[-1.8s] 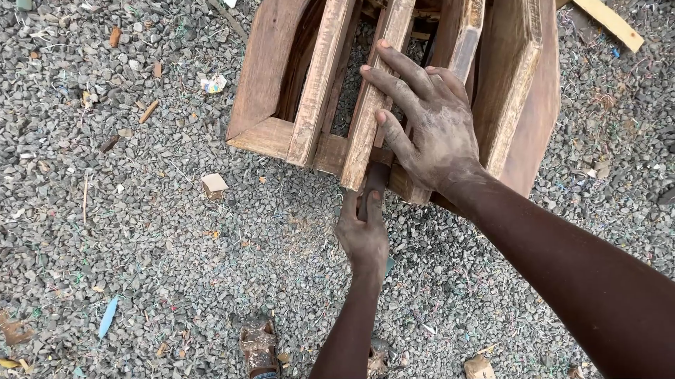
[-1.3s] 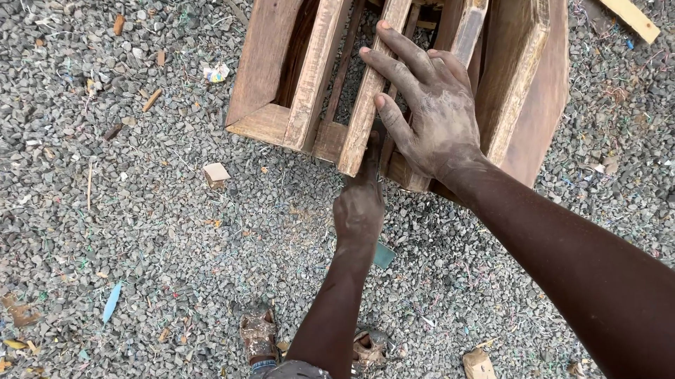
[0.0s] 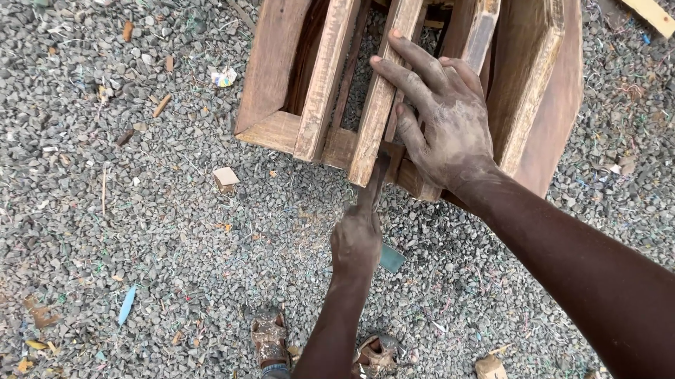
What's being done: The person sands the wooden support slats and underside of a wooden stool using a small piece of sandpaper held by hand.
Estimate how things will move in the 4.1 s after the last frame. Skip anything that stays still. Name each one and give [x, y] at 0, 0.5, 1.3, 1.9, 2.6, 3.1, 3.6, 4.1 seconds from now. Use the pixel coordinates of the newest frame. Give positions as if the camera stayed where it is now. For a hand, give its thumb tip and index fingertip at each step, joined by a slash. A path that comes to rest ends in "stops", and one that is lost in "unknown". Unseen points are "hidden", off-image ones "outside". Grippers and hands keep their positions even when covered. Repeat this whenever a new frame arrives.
round-topped slatted wooden stool: [411, 68] [408, 67] [403, 67] [419, 105] [455, 105] [463, 97] [463, 82] [468, 76]
folded brown sandpaper strip: [378, 174] [385, 140] [385, 172] [424, 214] [427, 191] [418, 193] [423, 185] [422, 191]
left hand: [371, 206]/[371, 176] [378, 189]/[371, 190] [375, 220]/[374, 206] [404, 255]/[404, 213] [441, 214]/[423, 185] [425, 215]/[416, 198] [431, 207]/[416, 220] [426, 220]/[414, 223]
right hand: [405, 109]/[377, 62] [408, 103]/[375, 61] [409, 110]/[377, 64] [454, 115]/[441, 79] [475, 118]/[452, 112] stops

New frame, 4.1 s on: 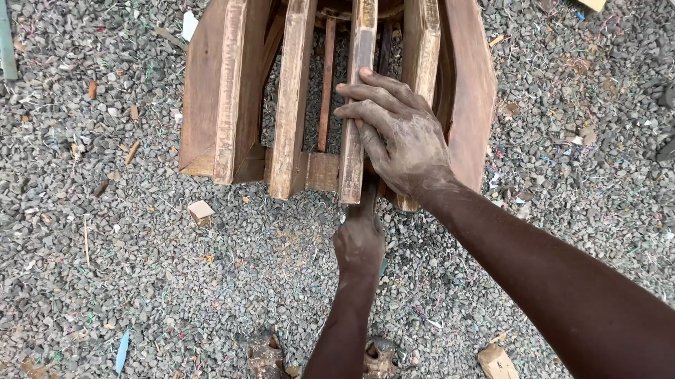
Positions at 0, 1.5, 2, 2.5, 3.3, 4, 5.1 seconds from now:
round-topped slatted wooden stool: [340, 79] [325, 89] [326, 89] [316, 108] [332, 85] [329, 81] [325, 86]
folded brown sandpaper strip: [369, 189] [379, 181] [378, 188] [360, 230] [377, 188] [368, 221] [390, 175]
left hand: [376, 216]/[367, 221] [376, 213]/[375, 211] [374, 220]/[372, 213] [363, 245]/[349, 206] [379, 213]/[374, 191] [365, 209]/[381, 201] [389, 177]/[388, 193]
right hand: [357, 115]/[338, 110] [348, 114]/[331, 110] [350, 113]/[331, 111] [347, 115]/[330, 111] [402, 97]/[453, 84] [403, 95]/[455, 82] [402, 95]/[448, 81]

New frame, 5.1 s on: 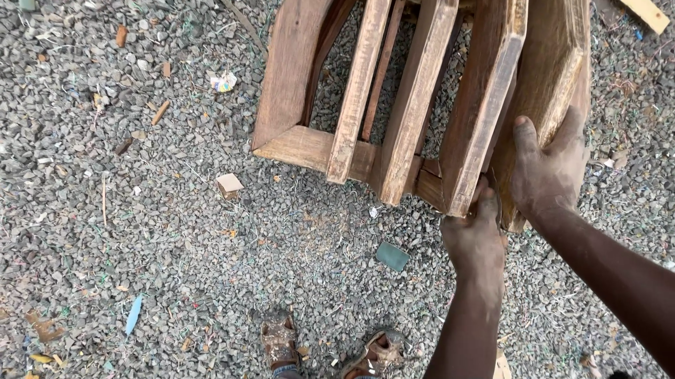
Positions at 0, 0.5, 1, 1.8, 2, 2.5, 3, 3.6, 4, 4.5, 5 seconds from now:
round-topped slatted wooden stool: [430, 86] [426, 70] [431, 67] [429, 75] [429, 77] [422, 75] [428, 78] [430, 79] [428, 72] [423, 70] [429, 68]
folded brown sandpaper strip: [488, 189] [481, 187] [485, 180] [490, 201] [488, 197] [487, 203] [482, 185] [486, 175] [478, 190] [477, 187] [470, 212]
left hand: [489, 191]/[482, 206] [483, 203]/[483, 200] [490, 202]/[491, 207] [488, 214]/[496, 213] [487, 204]/[476, 220] [484, 224]/[478, 202] [478, 194]/[470, 221] [481, 183]/[475, 215] [476, 194]/[482, 232] [476, 201]/[476, 219] [471, 220]/[477, 219]

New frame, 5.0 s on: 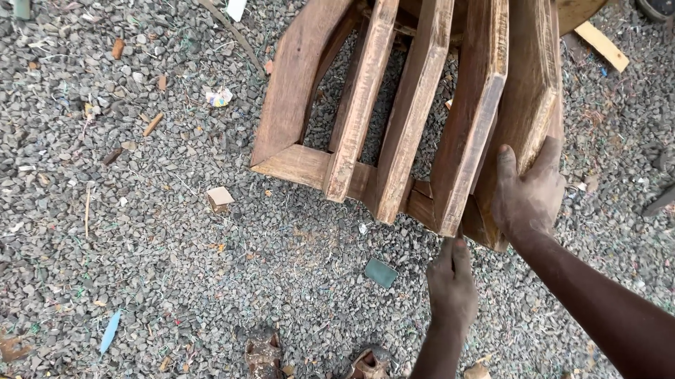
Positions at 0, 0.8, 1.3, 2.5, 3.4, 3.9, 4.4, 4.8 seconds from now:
round-topped slatted wooden stool: [420, 100] [421, 96] [418, 96] [451, 44] outside [456, 5] [441, 60] [454, 36]
folded brown sandpaper strip: [459, 234] [459, 230] [454, 235] hidden [279, 34] outside outside outside
left hand: [459, 242]/[465, 241] [461, 238]/[453, 232] [457, 239]/[473, 255] unknown
right hand: [507, 144]/[547, 139] [507, 143]/[546, 137] [500, 146]/[531, 148] [508, 136]/[537, 137] outside/[375, 23] outside/[359, 1] outside outside

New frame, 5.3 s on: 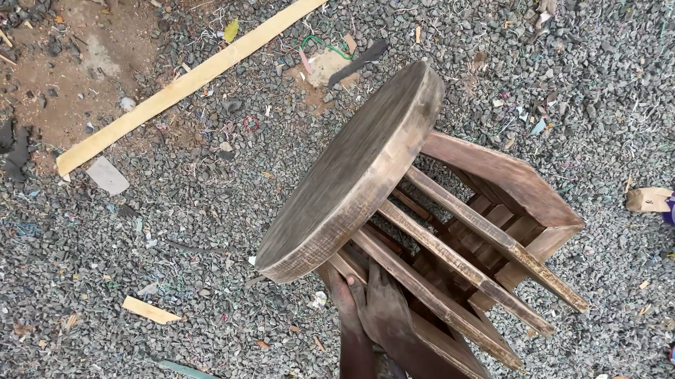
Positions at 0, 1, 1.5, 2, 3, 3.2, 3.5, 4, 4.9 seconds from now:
round-topped slatted wooden stool: [417, 221] [410, 210] [417, 204] [414, 217] [417, 233] [417, 224] [409, 218] [428, 219] [439, 184]
folded brown sandpaper strip: hidden hidden hidden hidden hidden hidden hidden [494, 215] [575, 124]
left hand: [343, 275]/[348, 262] [347, 285]/[352, 261] [352, 276]/[367, 262] [339, 243]/[370, 244] [396, 221]/[403, 231] [401, 226]/[408, 231] [433, 234]/[407, 214] [495, 198]/[490, 191] [604, 141]/[583, 135]
right hand: [346, 275]/[371, 257] [345, 269]/[374, 248] [353, 271]/[372, 268] [389, 267]/[396, 288] [440, 237]/[453, 275] [466, 224]/[471, 246] [493, 185]/[488, 196] [534, 159]/[531, 157] [602, 176]/[579, 190]

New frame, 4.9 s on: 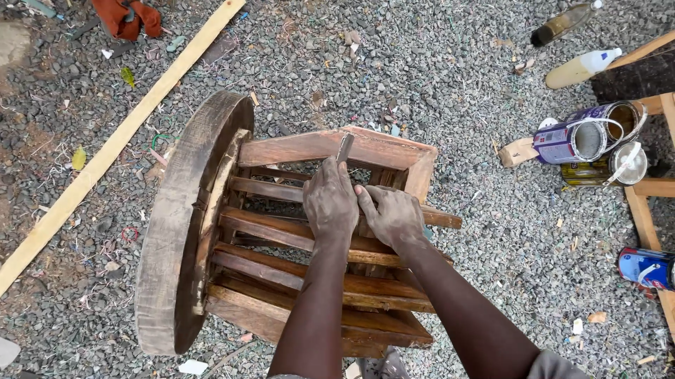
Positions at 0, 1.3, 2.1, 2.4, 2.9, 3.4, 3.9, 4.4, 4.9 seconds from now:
round-topped slatted wooden stool: [295, 232] [311, 241] [311, 241] [311, 241] [311, 241] [304, 235] [301, 243] [319, 241] [313, 237]
folded brown sandpaper strip: [345, 148] [483, 331] [435, 226] [435, 226] [435, 226] hidden hidden hidden hidden
green-backed sandpaper piece: hidden [478, 285] [432, 237] [495, 230] [517, 289] [415, 202] [276, 150] [264, 150] [251, 142]
left hand: [344, 164]/[336, 161] [497, 346]/[479, 331] [425, 253]/[417, 243] [487, 247]/[491, 253] [539, 295]/[532, 285] [329, 198]/[309, 216] [278, 184]/[285, 174] [284, 183]/[299, 173] [285, 184]/[295, 180]
right hand: [360, 190]/[366, 203] [505, 235]/[498, 231] [492, 236]/[488, 235] [507, 277]/[484, 237] [528, 289]/[489, 282] [421, 208]/[408, 189] [280, 160]/[300, 172] [279, 156]/[262, 157] [288, 159]/[270, 160]

